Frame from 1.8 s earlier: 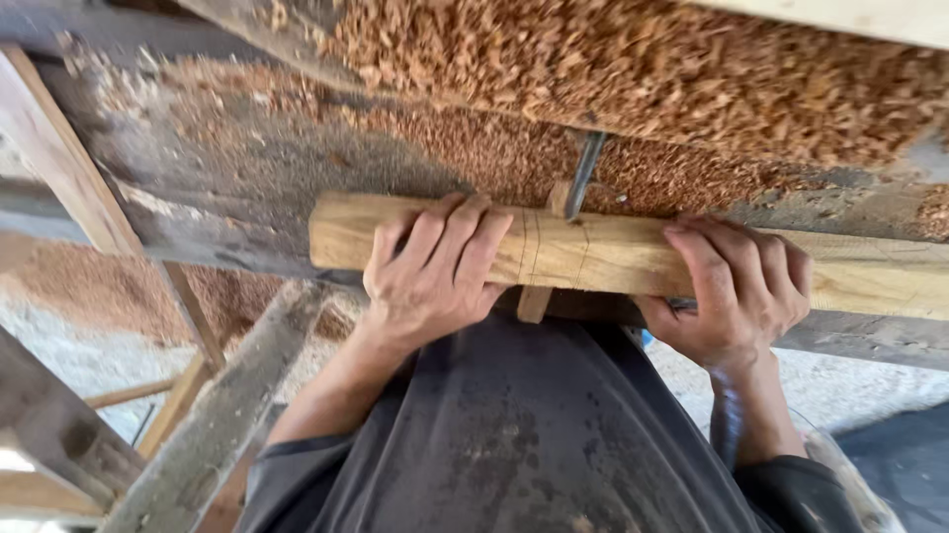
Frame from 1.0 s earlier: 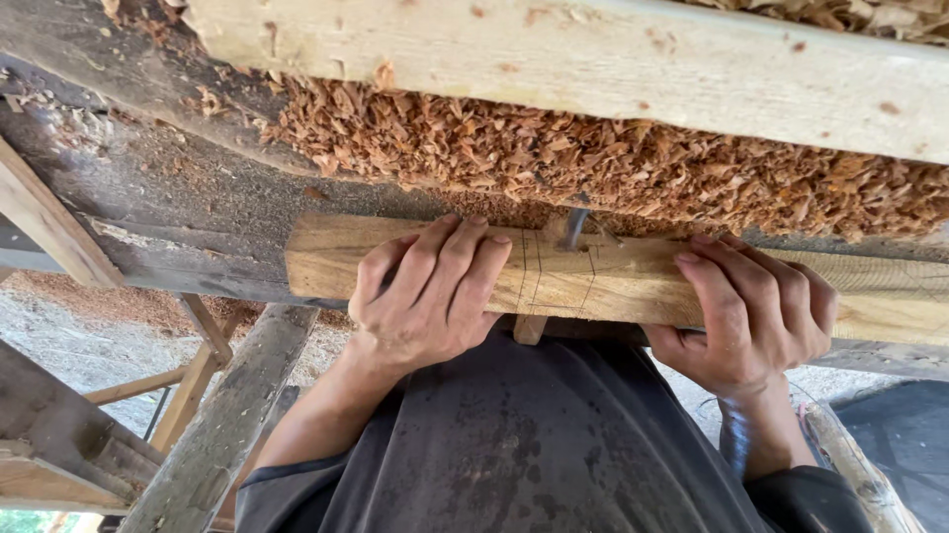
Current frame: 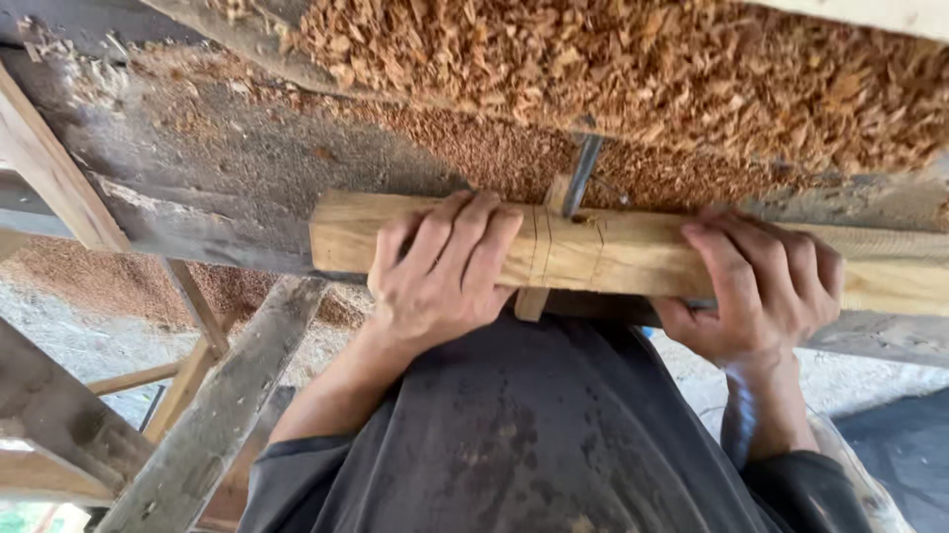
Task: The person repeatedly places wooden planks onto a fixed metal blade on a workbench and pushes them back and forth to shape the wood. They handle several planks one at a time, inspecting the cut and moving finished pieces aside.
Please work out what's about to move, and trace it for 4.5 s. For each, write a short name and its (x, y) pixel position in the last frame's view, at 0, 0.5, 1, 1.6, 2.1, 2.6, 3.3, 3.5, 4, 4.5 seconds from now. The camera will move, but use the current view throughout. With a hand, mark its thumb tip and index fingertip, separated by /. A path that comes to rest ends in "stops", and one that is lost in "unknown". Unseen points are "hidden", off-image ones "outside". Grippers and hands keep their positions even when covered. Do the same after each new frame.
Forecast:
long yellowish wooden plank: (887, 271) (889, 245) outside (897, 228) (907, 216) (891, 252) (882, 239) (883, 235) (895, 241) (894, 231)
left hand: (493, 255)/(503, 217) (479, 242)/(494, 213) (540, 194)/(527, 150) (495, 249)/(494, 206) (491, 218)/(502, 184) (501, 237)/(512, 201) (507, 230)/(516, 200) (506, 233)/(519, 198) (512, 243)/(521, 194) (508, 223)/(515, 188)
right hand: (661, 278)/(695, 236) (664, 272)/(700, 232) (687, 243)/(717, 195) (668, 263)/(711, 215) (676, 255)/(716, 211) (670, 273)/(712, 228) (676, 269)/(719, 233) (684, 264)/(722, 229) (677, 271)/(721, 224) (695, 263)/(731, 216)

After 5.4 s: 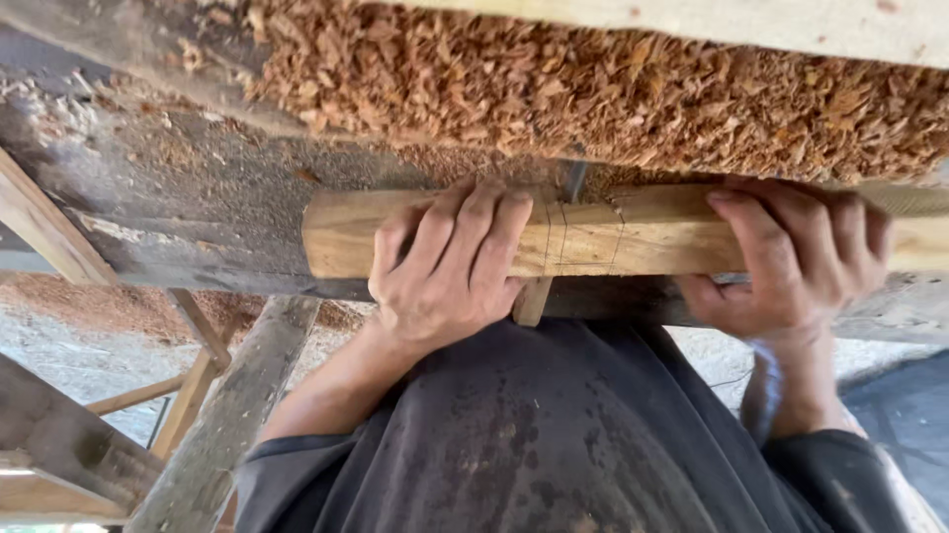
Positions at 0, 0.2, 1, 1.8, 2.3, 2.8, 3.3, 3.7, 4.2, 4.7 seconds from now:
long yellowish wooden plank: (919, 234) (895, 260) (891, 305) outside (903, 312) (805, 380) (751, 481) (742, 523) outside (259, 503)
left hand: (495, 237)/(508, 197) (492, 232)/(496, 195) (483, 211)/(478, 171) (554, 269)/(532, 211) (514, 260)/(462, 189) (414, 293)/(365, 294) (404, 380)/(376, 402) (449, 476)/(381, 426) outside (343, 514)/(307, 431)
right hand: (693, 247)/(729, 199) (662, 269)/(704, 220) (626, 253)/(688, 215) (671, 271)/(756, 228) (626, 291)/(712, 253) (572, 409)/(609, 394) (694, 485)/(643, 402) outside/(729, 455) outside outside/(631, 479)

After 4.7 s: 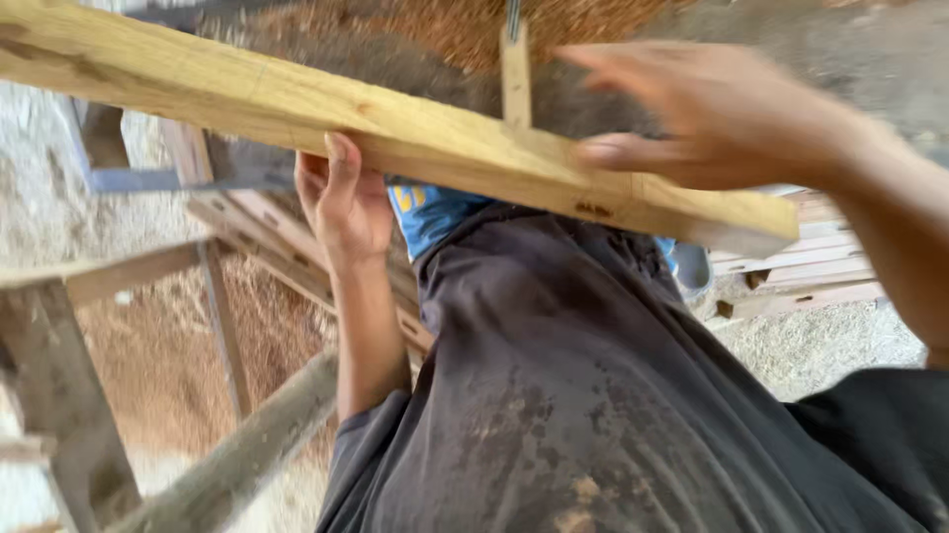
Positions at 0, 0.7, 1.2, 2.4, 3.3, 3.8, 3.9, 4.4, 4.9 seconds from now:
long yellowish wooden plank: (282, 107) (258, 112) (271, 25) (272, 1) (264, 19) outside outside outside (270, 7)
left hand: (340, 130)/(326, 89) (403, 116)/(376, 132) (475, 76)/(433, 40) (460, 19)/(430, 14) (476, 39)/(435, 12) (470, 28)/(443, 23) (468, 28)/(443, 24) (469, 15)/(443, 11) (480, 12)/(439, 1)
right hand: (573, 164)/(559, 44) (712, 74)/(699, 98) (712, 34)/(685, 76) outside/(700, 44) outside/(694, 34) (734, 2)/(714, 51) (736, 3)/(715, 51) outside/(720, 47) outside/(747, 0)

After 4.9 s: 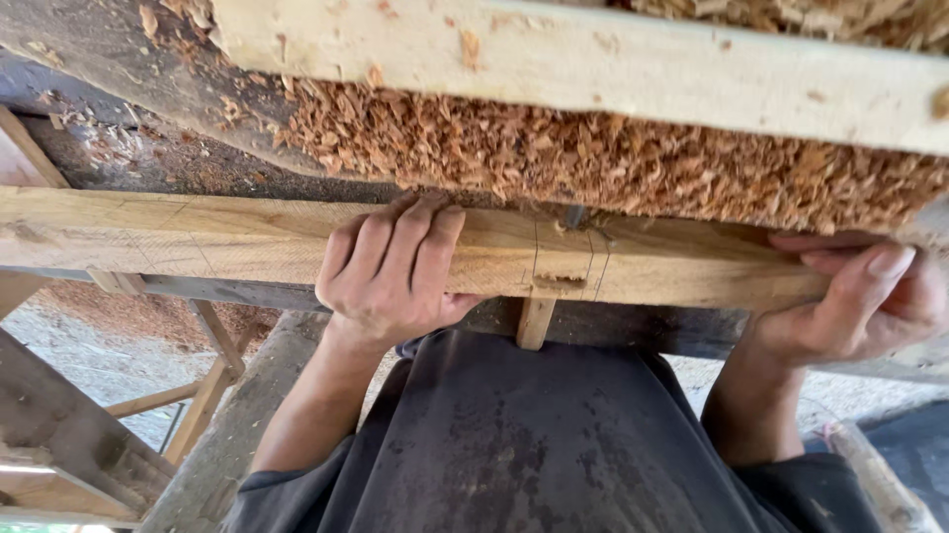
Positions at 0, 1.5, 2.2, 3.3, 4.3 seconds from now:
long yellowish wooden plank: (175, 235) (190, 225) (187, 251) (222, 269) (214, 268)
left hand: (503, 266)/(440, 196) (503, 289)/(461, 214) (520, 297)/(459, 221) (515, 303)/(472, 233) (525, 288)/(471, 214)
right hand: (890, 249)/(855, 245) (866, 293)/(807, 304) (895, 253)/(861, 243) (908, 276)/(838, 294) (913, 268)/(867, 249)

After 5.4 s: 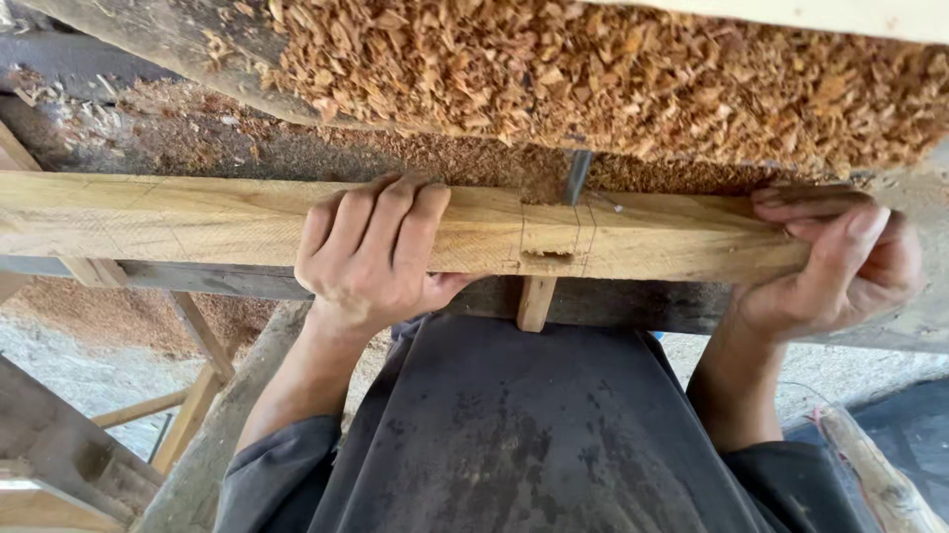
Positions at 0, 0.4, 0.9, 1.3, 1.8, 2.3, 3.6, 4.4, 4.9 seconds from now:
long yellowish wooden plank: (156, 219) (171, 189) (149, 195) (185, 294) (531, 282) (538, 250) (574, 237) (579, 272) (585, 253)
left hand: (486, 249)/(424, 178) (505, 233)/(461, 171) (491, 270)/(428, 189) (426, 325)/(349, 232) (427, 270)/(393, 235) (415, 237)/(389, 197) (429, 227)/(424, 178) (452, 257)/(430, 219) (450, 252)/(437, 203)
right hand: (870, 213)/(816, 235) (899, 210)/(849, 230) (855, 220)/(815, 244) unknown

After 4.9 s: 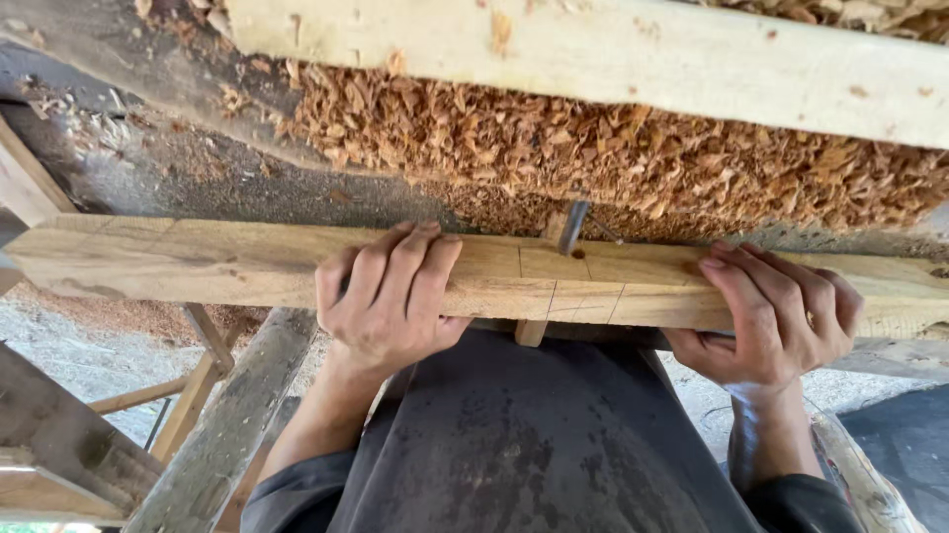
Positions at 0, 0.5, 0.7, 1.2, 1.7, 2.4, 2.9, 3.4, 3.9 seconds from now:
long yellowish wooden plank: (587, 281) (591, 273) (591, 269) (599, 255) (598, 299) (606, 276) (612, 259) (613, 276) (619, 277)
left hand: (455, 278)/(443, 229) (454, 265)/(442, 220) (453, 261)/(443, 218) (466, 236)/(442, 198) (468, 284)/(452, 247) (476, 262)/(460, 220) (484, 250)/(459, 205) (510, 282)/(476, 242) (494, 276)/(472, 229)
right hand: (674, 288)/(710, 268) (676, 289)/(716, 264) (677, 281)/(718, 257) (687, 270)/(737, 230) (687, 303)/(723, 277) (690, 288)/(733, 265) (704, 276)/(752, 239) (691, 310)/(742, 261) (700, 302)/(748, 263)

